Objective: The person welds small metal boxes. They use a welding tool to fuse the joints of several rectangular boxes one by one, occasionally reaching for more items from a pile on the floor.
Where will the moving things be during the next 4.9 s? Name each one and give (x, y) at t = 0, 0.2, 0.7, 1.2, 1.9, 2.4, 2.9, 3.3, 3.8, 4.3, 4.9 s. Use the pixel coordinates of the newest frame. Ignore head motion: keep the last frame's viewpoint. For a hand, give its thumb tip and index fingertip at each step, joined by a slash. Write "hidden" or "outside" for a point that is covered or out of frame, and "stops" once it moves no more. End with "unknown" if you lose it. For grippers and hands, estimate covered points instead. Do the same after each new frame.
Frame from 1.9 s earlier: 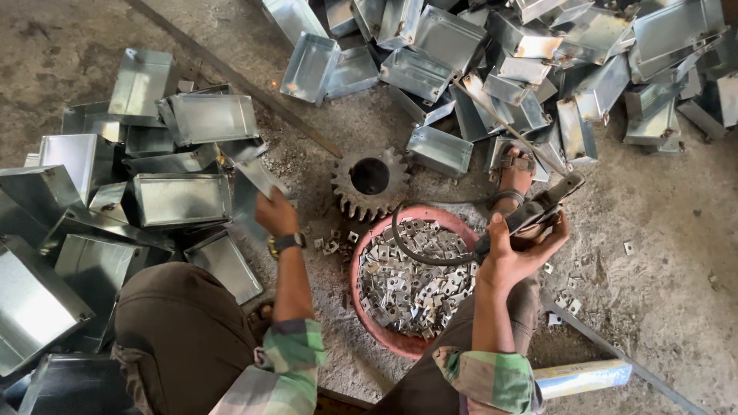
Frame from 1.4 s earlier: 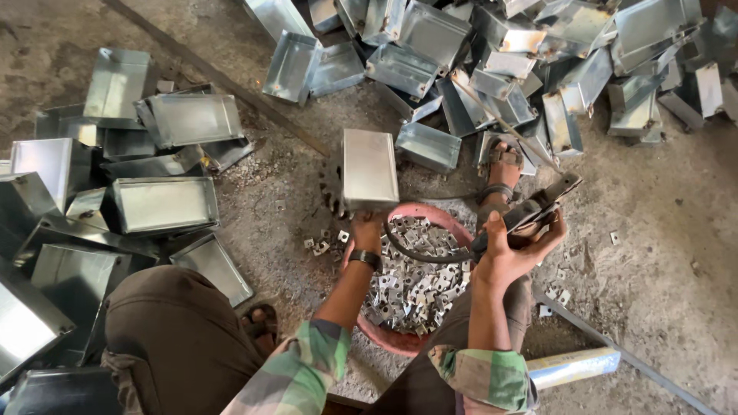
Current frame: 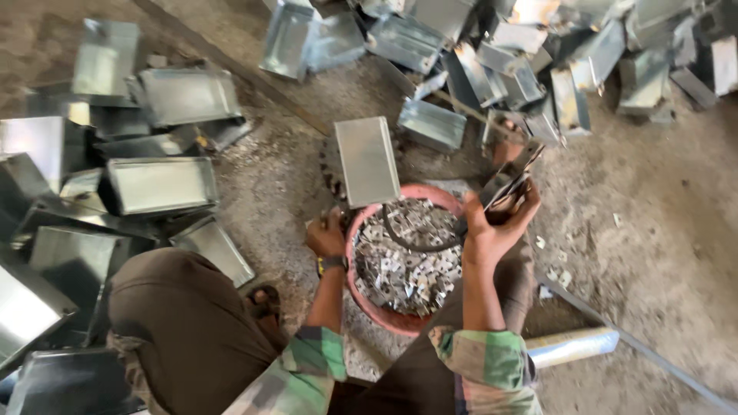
welding electrode holder: (505, 187) (465, 185) (433, 182) (420, 183) (420, 182) (424, 183) (418, 184) (396, 192) (393, 192) (393, 186) (567, 200)
small metal tab: (326, 216) (322, 150) (330, 135) (331, 134) hidden hidden hidden (334, 130) hidden hidden (329, 139)
left hand: (334, 211)/(328, 217) (319, 157)/(318, 159) (324, 140)/(324, 146) (324, 139)/(325, 144) (325, 145)/(325, 141) (321, 147)/(321, 142) (323, 137)/(322, 147) (314, 140)/(307, 142) (266, 121)/(259, 121) (276, 123)/(273, 122) (379, 216)/(399, 204)
right hand: (469, 197)/(522, 177) (430, 203)/(477, 181) (408, 200)/(450, 171) (395, 201)/(437, 170) (395, 202)/(434, 171) (399, 197)/(434, 171) (395, 198)/(435, 167) (378, 212)/(411, 174) (376, 214)/(409, 175) (373, 213)/(404, 172) (541, 198)/(591, 199)

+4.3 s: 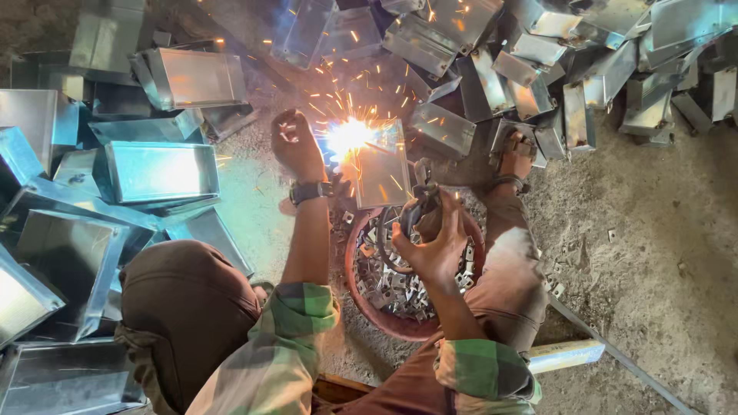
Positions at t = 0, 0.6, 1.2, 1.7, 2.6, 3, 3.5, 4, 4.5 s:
welding electrode holder: (423, 201) (598, 231) (570, 210) (537, 202) (473, 201) (443, 205) (486, 195) (513, 208) (513, 205)
small metal tab: hidden (353, 140) (405, 194) stops
left hand: (299, 119)/(295, 116) (392, 221)/(414, 210) (353, 136)/(337, 133) (383, 233)/(369, 220) (350, 150)/(335, 143) (336, 147)/(333, 147) (328, 178)/(323, 175) (291, 193)/(282, 192) (293, 192)/(277, 192)
right hand: (399, 226)/(437, 188) (572, 226)/(622, 232) (541, 208)/(593, 207) (504, 205)/(558, 197) (439, 216)/(486, 192) (416, 222)/(460, 193) (453, 217)/(494, 193) (490, 213)/(530, 199) (496, 210)/(528, 195)

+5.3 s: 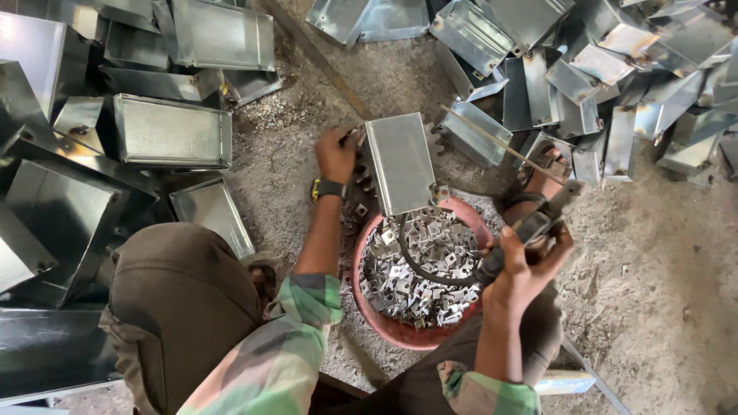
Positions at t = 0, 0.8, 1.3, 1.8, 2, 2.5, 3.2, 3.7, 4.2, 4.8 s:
welding electrode holder: (533, 226) (495, 214) (476, 211) (469, 210) (470, 209) (469, 208) (457, 214) (451, 216) (451, 210) (497, 216)
left hand: (355, 136)/(354, 124) (375, 138)/(364, 139) (359, 133)/(356, 139) (354, 140)/(352, 132) (352, 144)/(355, 136) (341, 152)/(340, 151) (356, 134)/(349, 136) (303, 122)/(298, 120) (303, 124)/(299, 123) (326, 152)/(324, 154)
right hand: (507, 231)/(555, 219) (463, 229)/(516, 208) (443, 227)/(498, 201) (440, 226)/(494, 198) (440, 225)/(490, 198) (438, 226)/(490, 198) (424, 233)/(478, 201) (419, 233)/(469, 199) (419, 231)/(470, 196) (468, 223)/(524, 210)

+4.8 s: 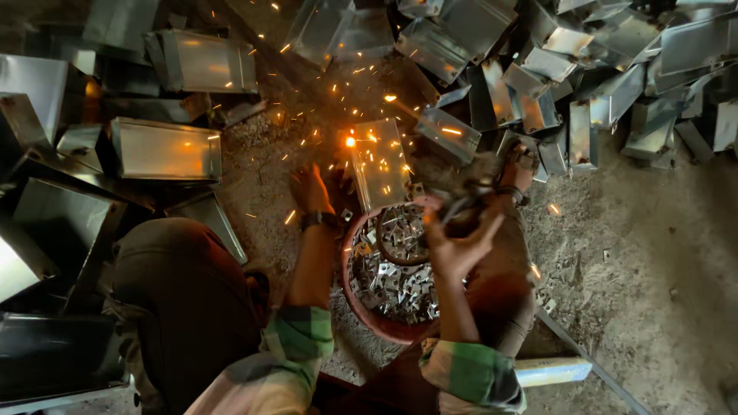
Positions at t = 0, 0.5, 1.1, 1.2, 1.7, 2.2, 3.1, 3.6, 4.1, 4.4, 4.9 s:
welding electrode holder: (464, 196) (589, 261) (600, 284) (601, 282) (585, 262) (608, 276) (580, 286) (572, 268) (562, 238) (546, 242) (537, 236)
rectangular sheet metal box: (379, 165) (396, 181) (484, 56) stops
rectangular sheet metal box: (209, 63) (209, 63) (209, 63) (209, 63) (209, 63) (214, 68) (304, 220) (392, 178) (398, 189) stops
small metal tab: (348, 142) (375, 138) outside outside outside outside hidden hidden hidden hidden hidden
left hand: (311, 161)/(310, 163) (360, 193)/(371, 195) (411, 73)/(384, 71) (360, 119)/(340, 108) (284, 134)/(262, 118) (265, 103)/(256, 95) (282, 193)/(282, 178) (346, 139)/(350, 135) (330, 200)/(325, 201) (391, 270)/(389, 254) (390, 255)/(381, 242)
right hand: (438, 206)/(486, 188) (565, 252)/(603, 260) (583, 276)/(614, 286) (583, 276)/(614, 283) (578, 257)/(606, 257) (609, 275)/(567, 256) (576, 281)/(592, 281) (564, 267)/(584, 266) (540, 244)/(574, 237) (523, 243)/(567, 234) (512, 240)/(557, 229)

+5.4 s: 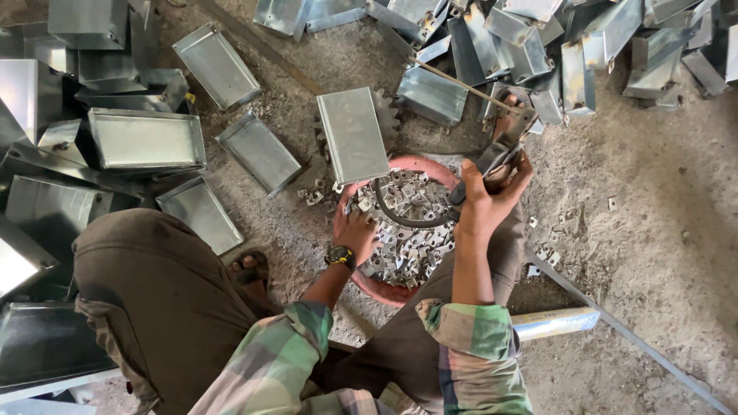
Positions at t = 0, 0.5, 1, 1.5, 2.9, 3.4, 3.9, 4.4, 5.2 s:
welding electrode holder: (496, 157) (498, 156) (488, 155) (472, 156) (407, 160) (404, 159) (402, 154) (388, 161) (371, 166)
small metal tab: hidden hidden hidden (314, 128) (330, 110) hidden hidden hidden hidden
left hand: (374, 237)/(373, 224) (357, 216)/(358, 216) (360, 227)/(349, 217) (311, 135)/(307, 130) (321, 118)/(320, 120) (320, 121)/(317, 118) (318, 118)/(317, 114) (314, 115)/(312, 122) (245, 103)/(237, 102)
right hand: (467, 167)/(513, 150) (468, 170)/(514, 152) (460, 168)/(504, 150) (441, 169)/(489, 142) (380, 177)/(424, 143) (380, 176)/(418, 139) (378, 170)/(413, 141) (369, 176)/(406, 139) (356, 187)/(383, 142)

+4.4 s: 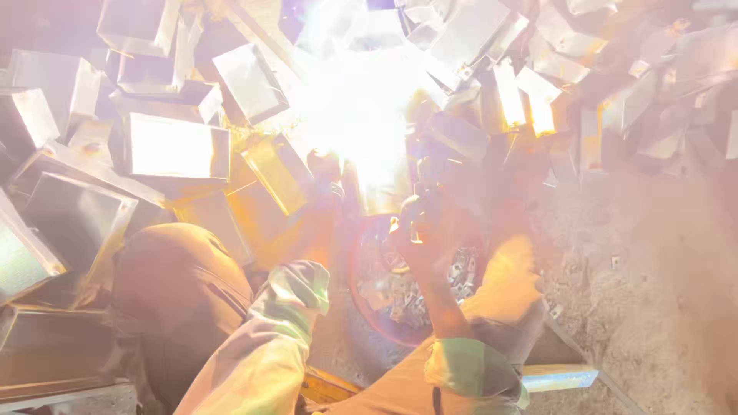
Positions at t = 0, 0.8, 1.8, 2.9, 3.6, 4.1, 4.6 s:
welding electrode holder: (422, 207) (405, 210) (449, 183) (536, 156) (488, 184) (486, 188) (486, 181)
small metal tab: hidden hidden (356, 142) (405, 207) (416, 218) stops
left hand: (340, 143)/(337, 149) (278, 124)/(270, 121) (340, 156)/(333, 160) (413, 152)/(379, 119) (371, 262)/(366, 249) (377, 254)/(363, 242) (367, 260)/(363, 238)
right hand: (400, 218)/(443, 190) (386, 228)/(422, 190) (424, 188)/(471, 163) (487, 172)/(574, 153) (450, 206)/(518, 176) stops

